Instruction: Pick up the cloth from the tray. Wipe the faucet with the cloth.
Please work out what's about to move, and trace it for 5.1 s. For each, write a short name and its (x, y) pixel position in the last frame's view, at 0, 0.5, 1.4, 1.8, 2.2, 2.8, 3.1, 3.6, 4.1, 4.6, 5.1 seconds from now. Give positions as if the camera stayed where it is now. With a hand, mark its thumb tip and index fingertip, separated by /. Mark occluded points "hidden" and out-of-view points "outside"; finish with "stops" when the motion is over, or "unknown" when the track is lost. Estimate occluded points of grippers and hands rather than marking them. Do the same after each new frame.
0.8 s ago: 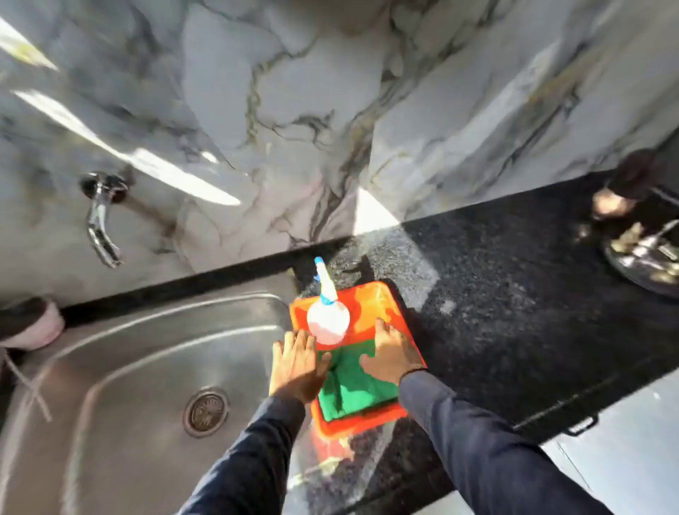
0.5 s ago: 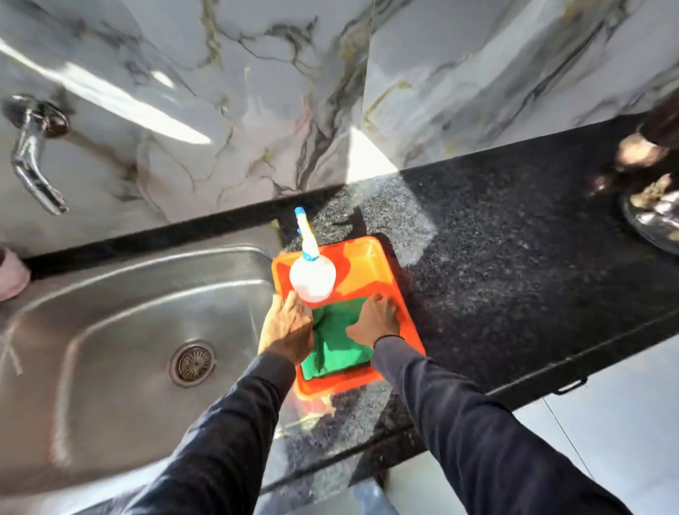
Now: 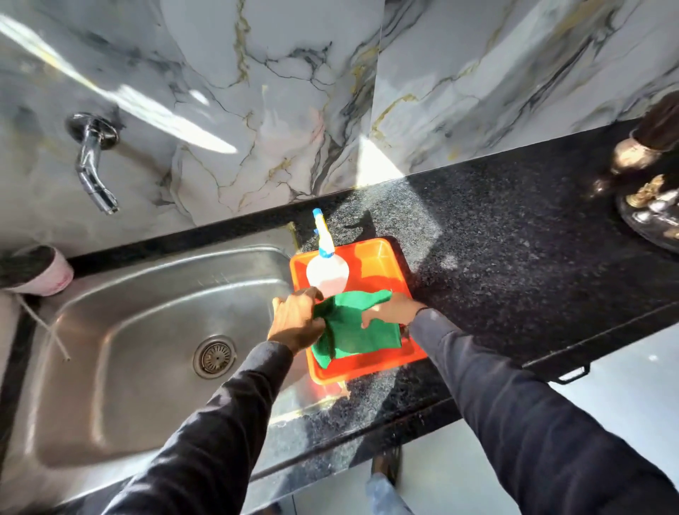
green cloth: (352, 327) (233, 258) (47, 142) (36, 148) (67, 155) (77, 143) (73, 150) (78, 161) (79, 166) (82, 192) (84, 164)
left hand: (314, 321)/(319, 301) (180, 250)/(174, 233) (6, 133)/outside outside outside/(33, 34) (22, 68)/(42, 32) (23, 68)/(41, 31) (26, 72)/(39, 33) (23, 70)/(39, 32) (22, 67)/(37, 28) (27, 72)/(43, 35)
right hand: (359, 326)/(380, 314) (248, 248)/(262, 237) (51, 133)/(99, 135) (59, 146)/(120, 124) (74, 131)/(118, 136) (67, 133)/(73, 143) (98, 139)/(123, 137) (48, 130)/(111, 142) (73, 146)/(111, 156) (77, 191)/(107, 180) (68, 141)/(97, 142)

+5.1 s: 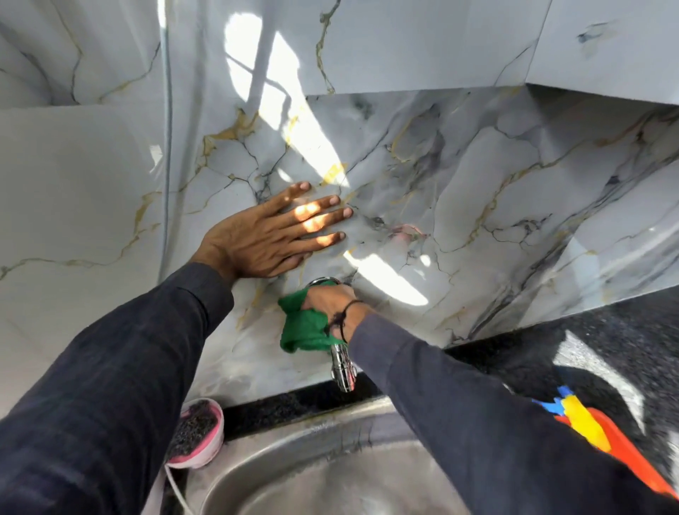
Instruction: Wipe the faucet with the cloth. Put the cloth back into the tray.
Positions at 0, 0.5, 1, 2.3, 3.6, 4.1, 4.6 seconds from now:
green cloth: (304, 324) (309, 317) (310, 352) (321, 305) (411, 485) outside outside
left hand: (311, 249)/(348, 223) (312, 247)/(346, 221) (312, 247)/(347, 221) (310, 245)/(345, 217) (390, 471)/(399, 466) (537, 454)/(539, 459) outside
right hand: (302, 303)/(311, 298) (300, 309)/(298, 316) (309, 337)/(336, 329) (310, 296)/(310, 310) (384, 465)/(396, 425) unknown

